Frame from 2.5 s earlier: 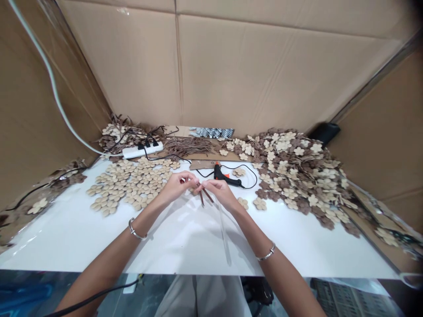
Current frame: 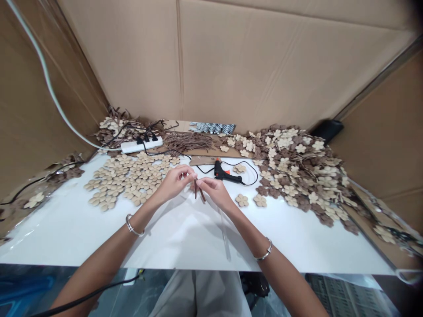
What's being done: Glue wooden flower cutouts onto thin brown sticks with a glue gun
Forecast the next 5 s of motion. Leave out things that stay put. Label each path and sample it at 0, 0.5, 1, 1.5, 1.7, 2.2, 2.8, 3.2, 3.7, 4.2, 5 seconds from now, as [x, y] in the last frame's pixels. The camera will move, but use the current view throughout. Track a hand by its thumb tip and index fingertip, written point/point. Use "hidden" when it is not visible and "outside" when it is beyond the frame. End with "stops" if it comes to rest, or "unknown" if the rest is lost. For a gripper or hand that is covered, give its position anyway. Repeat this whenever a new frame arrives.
thin brown sticks: [198, 188] [200, 193] [200, 193] [200, 193] [200, 193] [201, 193] [200, 193] [201, 195] [200, 193] [200, 193] [200, 199]
left hand: [198, 175]/[194, 182] [198, 175]/[195, 181] [194, 179]/[195, 181] [192, 181]/[194, 183] [192, 181]/[194, 183] [196, 182]/[195, 183] stops
right hand: [199, 181]/[194, 188] [198, 180]/[198, 188] [195, 185]/[200, 191] [196, 186]/[199, 192] [197, 187]/[199, 193] [196, 184]/[199, 194] [195, 184]/[198, 194] [201, 186]/[202, 190] [203, 193]/[196, 187] stops

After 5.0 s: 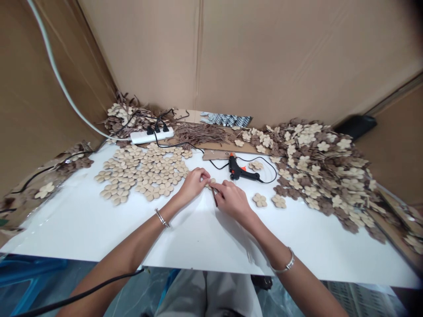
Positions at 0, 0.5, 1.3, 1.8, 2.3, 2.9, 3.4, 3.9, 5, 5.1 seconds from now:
black hot glue gun: [241, 172] [241, 172] [241, 172] [241, 172] [241, 172] [241, 172] [239, 171] [243, 164] [232, 175] [232, 175]
thin brown sticks: [215, 196] [215, 195] [219, 191] [205, 173] [131, 113] [124, 98] hidden hidden hidden hidden
beige wooden flower cutout: [211, 183] [210, 184] [214, 177] [199, 156] [144, 123] [123, 108] hidden hidden hidden hidden
beige wooden flower cutout: hidden hidden hidden hidden hidden hidden [186, 172] [208, 174] stops
left hand: [210, 179]/[210, 179] [210, 179]/[212, 176] [219, 179]/[213, 178] [203, 161]/[198, 166] [156, 121]/[153, 125] [132, 97]/[126, 98] [188, 172]/[187, 173] [208, 180]/[207, 178] [208, 190]/[214, 180] [208, 190]/[215, 180]
right hand: [220, 193]/[210, 185] [221, 187]/[210, 182] [219, 179]/[219, 181] [229, 173]/[228, 169] [228, 174]/[227, 169] [240, 167]/[239, 163] [248, 179]/[241, 166] [247, 171]/[244, 162] [227, 180]/[232, 182] [228, 180]/[232, 182]

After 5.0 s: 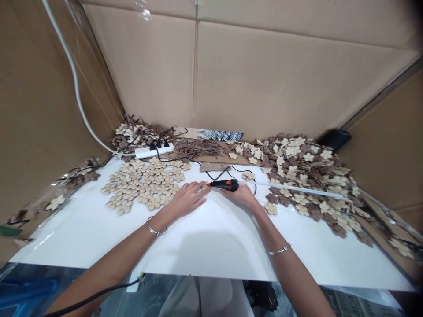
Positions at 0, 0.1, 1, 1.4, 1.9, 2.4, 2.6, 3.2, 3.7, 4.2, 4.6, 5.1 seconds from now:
black hot glue gun: [226, 185] [226, 185] [230, 180] [231, 168] [231, 181] [236, 180] stops
thin brown sticks: hidden hidden hidden hidden hidden hidden hidden [231, 188] [226, 184] [224, 191] stops
left hand: [205, 199]/[210, 190] [205, 199]/[211, 190] [205, 199]/[211, 190] [205, 199]/[210, 190] [204, 194]/[204, 194] [201, 150]/[201, 150] [202, 147]/[203, 150] [225, 172]/[225, 170] [221, 177]/[221, 179] [223, 178]/[222, 179] [221, 176]/[221, 178] [221, 178]/[218, 185]
right hand: [223, 190]/[227, 192] [223, 190]/[227, 192] [226, 186]/[230, 188] [230, 172]/[235, 174] [237, 186]/[234, 180] [242, 177]/[239, 175] [241, 177]/[238, 175] [236, 176]/[232, 172] [229, 181]/[227, 182] [226, 184]/[225, 186] stops

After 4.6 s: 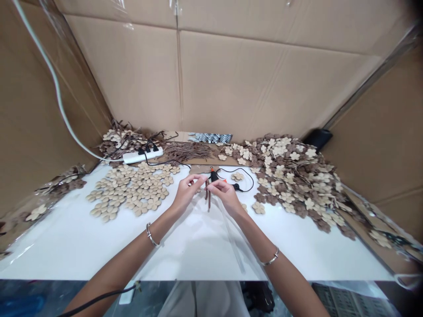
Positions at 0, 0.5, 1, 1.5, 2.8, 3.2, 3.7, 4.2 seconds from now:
thin brown sticks: [208, 194] [209, 192] [209, 194] [209, 194] [202, 190] [197, 184] [197, 186] [205, 197]
left hand: [206, 178]/[207, 179] [206, 179]/[205, 186] [204, 179]/[203, 186] [205, 179]/[203, 185] [198, 176]/[196, 184] [193, 173]/[192, 179] [194, 174]/[194, 181] [202, 180]/[199, 188]
right hand: [209, 187]/[209, 189] [209, 185]/[209, 187] [209, 186]/[207, 192] [207, 187]/[206, 193] [206, 190]/[201, 196] stops

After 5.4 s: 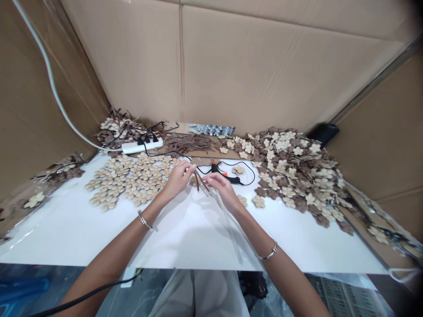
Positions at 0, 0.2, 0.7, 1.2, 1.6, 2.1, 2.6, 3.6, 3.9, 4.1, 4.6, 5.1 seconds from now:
thin brown sticks: [199, 180] [204, 188] [196, 176] [206, 187] [207, 191] [205, 192] [204, 188] [204, 190] [203, 191] [203, 196] stops
left hand: [196, 166]/[194, 174] [202, 171]/[199, 180] [192, 163]/[191, 171] [203, 171]/[201, 179] [205, 174]/[203, 180] [204, 173]/[201, 180] [204, 174]/[200, 181] [198, 180]/[198, 170] [197, 188]/[200, 178] [194, 194]/[198, 180] [193, 182]/[196, 182] [192, 182]/[195, 183]
right hand: [208, 179]/[204, 180] [207, 179]/[202, 182] [206, 182]/[201, 188] [206, 180]/[203, 182] [205, 180]/[202, 188] [205, 181]/[204, 189] [206, 179]/[204, 187] [203, 179]/[204, 187] [201, 182]/[201, 189] [197, 187]/[199, 194] stops

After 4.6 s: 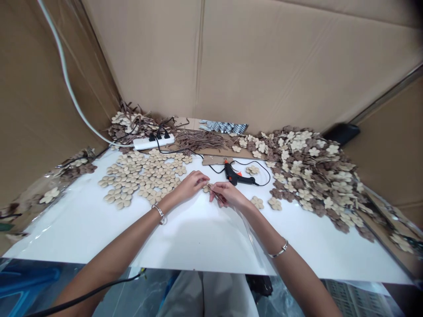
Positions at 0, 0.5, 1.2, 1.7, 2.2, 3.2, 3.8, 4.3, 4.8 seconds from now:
right hand: [210, 187]/[212, 195] [210, 187]/[211, 194] [210, 187]/[212, 195] [208, 186]/[210, 194] [210, 186]/[213, 195] [217, 194]/[209, 189] [219, 187]/[213, 183] [212, 184]/[212, 185] [214, 183]/[216, 183]

